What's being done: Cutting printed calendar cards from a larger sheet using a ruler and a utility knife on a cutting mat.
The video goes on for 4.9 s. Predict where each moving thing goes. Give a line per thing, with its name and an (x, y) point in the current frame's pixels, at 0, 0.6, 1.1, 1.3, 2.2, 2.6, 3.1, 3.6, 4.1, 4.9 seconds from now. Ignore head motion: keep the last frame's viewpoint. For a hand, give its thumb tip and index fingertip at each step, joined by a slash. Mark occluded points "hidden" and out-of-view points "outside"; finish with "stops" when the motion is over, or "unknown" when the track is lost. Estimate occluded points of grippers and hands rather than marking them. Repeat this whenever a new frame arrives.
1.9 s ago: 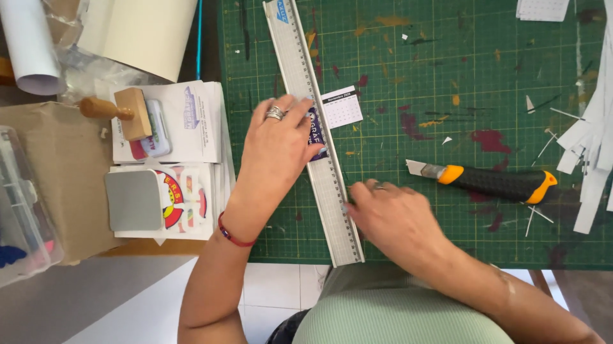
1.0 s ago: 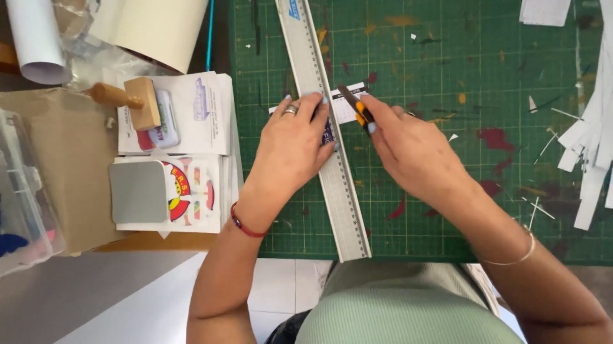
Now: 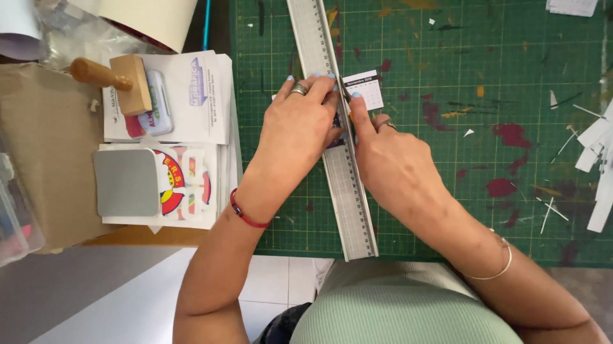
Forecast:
black and orange utility knife: (355, 129) (369, 170) (389, 168) (380, 133) (365, 156) (372, 174) (391, 180) (530, 113) (527, 117) (527, 117)
stack of small November calendar cards: (363, 92) (363, 92) (390, 112) (391, 111) (391, 111) (391, 111) (391, 111) (391, 111) (376, 111) (371, 117)
right hand: (369, 142)/(360, 98) (382, 182)/(370, 137) (400, 175)/(386, 132) (384, 145)/(377, 102) (375, 169)/(366, 126) (385, 181)/(372, 138) (407, 193)/(386, 148) (506, 138)/(491, 97) (395, 143)/(376, 116) (378, 121)/(369, 93)

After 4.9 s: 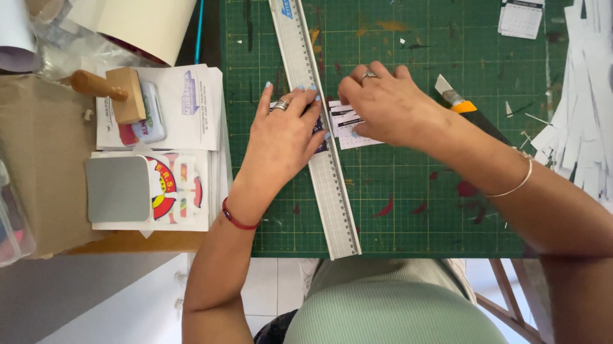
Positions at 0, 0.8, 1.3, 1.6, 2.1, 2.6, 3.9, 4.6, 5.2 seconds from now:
stack of small November calendar cards: (352, 124) (350, 129) (363, 110) (372, 111) (394, 109) (394, 111) (537, 16) (521, 19) (521, 19)
left hand: (321, 133)/(318, 105) (323, 133)/(320, 104) (315, 112)/(320, 98) (345, 125)/(345, 94) (373, 116)/(373, 106) (375, 124)/(376, 105) (375, 112)/(382, 89) (282, 123)/(289, 99) (231, 135)/(245, 137)
right hand: (359, 129)/(350, 103) (358, 133)/(349, 110) (379, 111)/(364, 96) (383, 109)/(374, 98) (412, 111)/(403, 92) (410, 117)/(400, 91) (565, 0)/outside outside/(551, 2) (357, 181)/(375, 176)

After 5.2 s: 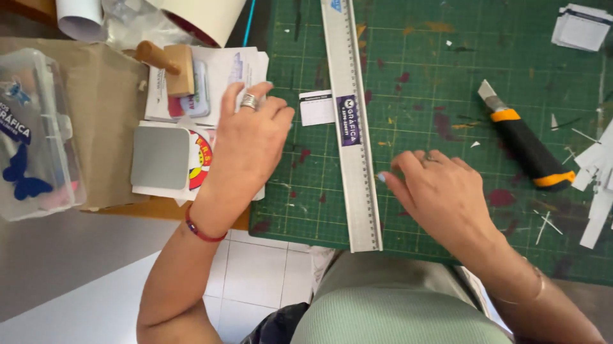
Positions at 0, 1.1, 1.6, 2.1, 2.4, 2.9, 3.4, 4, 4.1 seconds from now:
aluminium ruler with purple sticker: (350, 119) (378, 110) (389, 112) stops
left hand: (271, 118)/(284, 121) (294, 136)/(309, 122) (294, 136)/(309, 121) (293, 135)/(309, 121) (296, 137)/(309, 121) (295, 137)/(308, 121) stops
right hand: (388, 176)/(406, 174) (400, 143)/(417, 154) (415, 144)/(430, 157) (387, 130)/(389, 115) (357, 128)/(348, 92) (357, 122)/(346, 92) stops

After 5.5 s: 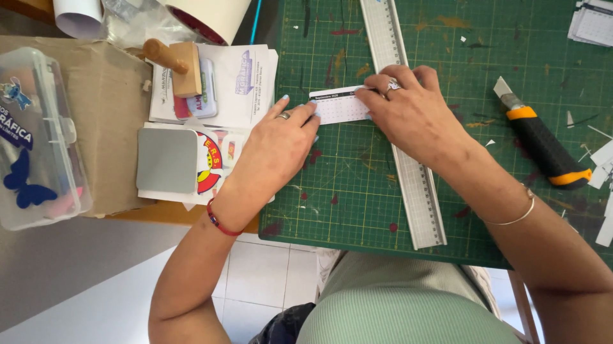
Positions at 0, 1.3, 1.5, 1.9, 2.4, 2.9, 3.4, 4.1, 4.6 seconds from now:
right hand: (378, 107)/(363, 93) (373, 112)/(365, 87) (405, 115)/(424, 111) (427, 132)/(440, 142) (423, 132)/(438, 142) (422, 132)/(437, 143) (422, 133)/(436, 143) (402, 119)/(409, 95) (377, 112)/(359, 77)

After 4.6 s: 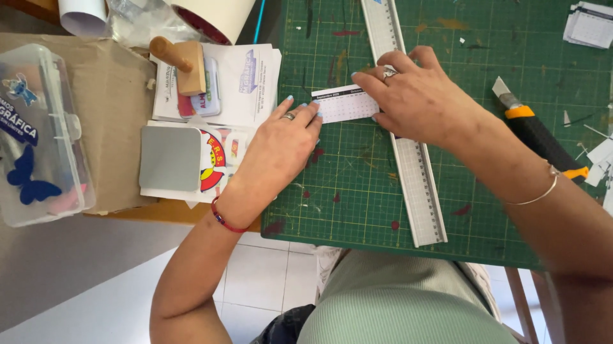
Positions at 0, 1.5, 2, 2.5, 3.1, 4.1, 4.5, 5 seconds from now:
aluminium ruler with purple sticker: (402, 112) (397, 111) (337, 121) (336, 121) stops
left hand: (302, 132)/(318, 115) (302, 134)/(316, 120) (315, 139)/(321, 119) (316, 133)/(317, 115) (347, 169)/(350, 113) (336, 171)/(332, 118) (343, 173)/(338, 122) (343, 173)/(339, 122)
right hand: (378, 112)/(360, 78) (421, 138)/(431, 149) (359, 146)/(368, 145) (370, 128)/(359, 116) (370, 133)/(359, 116) stops

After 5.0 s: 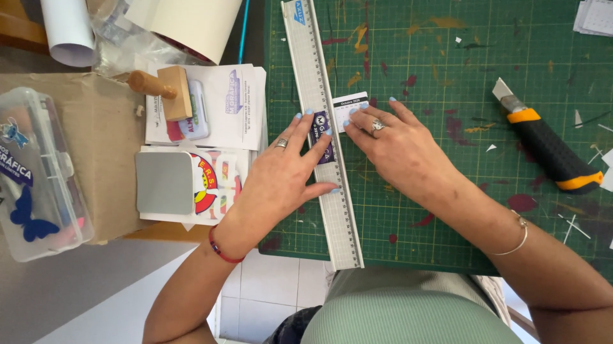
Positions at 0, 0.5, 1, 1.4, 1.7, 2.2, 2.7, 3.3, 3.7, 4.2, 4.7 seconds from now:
black and orange utility knife: (543, 140) (543, 140) (543, 140) (543, 140) (543, 140) (543, 140) (543, 140) (528, 130) (373, 134) (350, 134) (350, 142)
left hand: (336, 188)/(329, 136) (336, 188)/(329, 136) (334, 188)/(329, 135) (333, 188)/(330, 135) (331, 172)/(328, 134) (332, 169)/(329, 123) (331, 168)/(329, 122) (332, 168)/(327, 113) stops
right hand: (367, 143)/(350, 128) (367, 144)/(350, 129) (367, 143)/(350, 128) (368, 144)/(350, 128) (367, 144)/(351, 129) (366, 144)/(351, 128) (373, 143)/(352, 126) (538, 158)/(545, 107) (388, 157)/(379, 114) (360, 153)/(354, 113) (361, 164)/(352, 122)

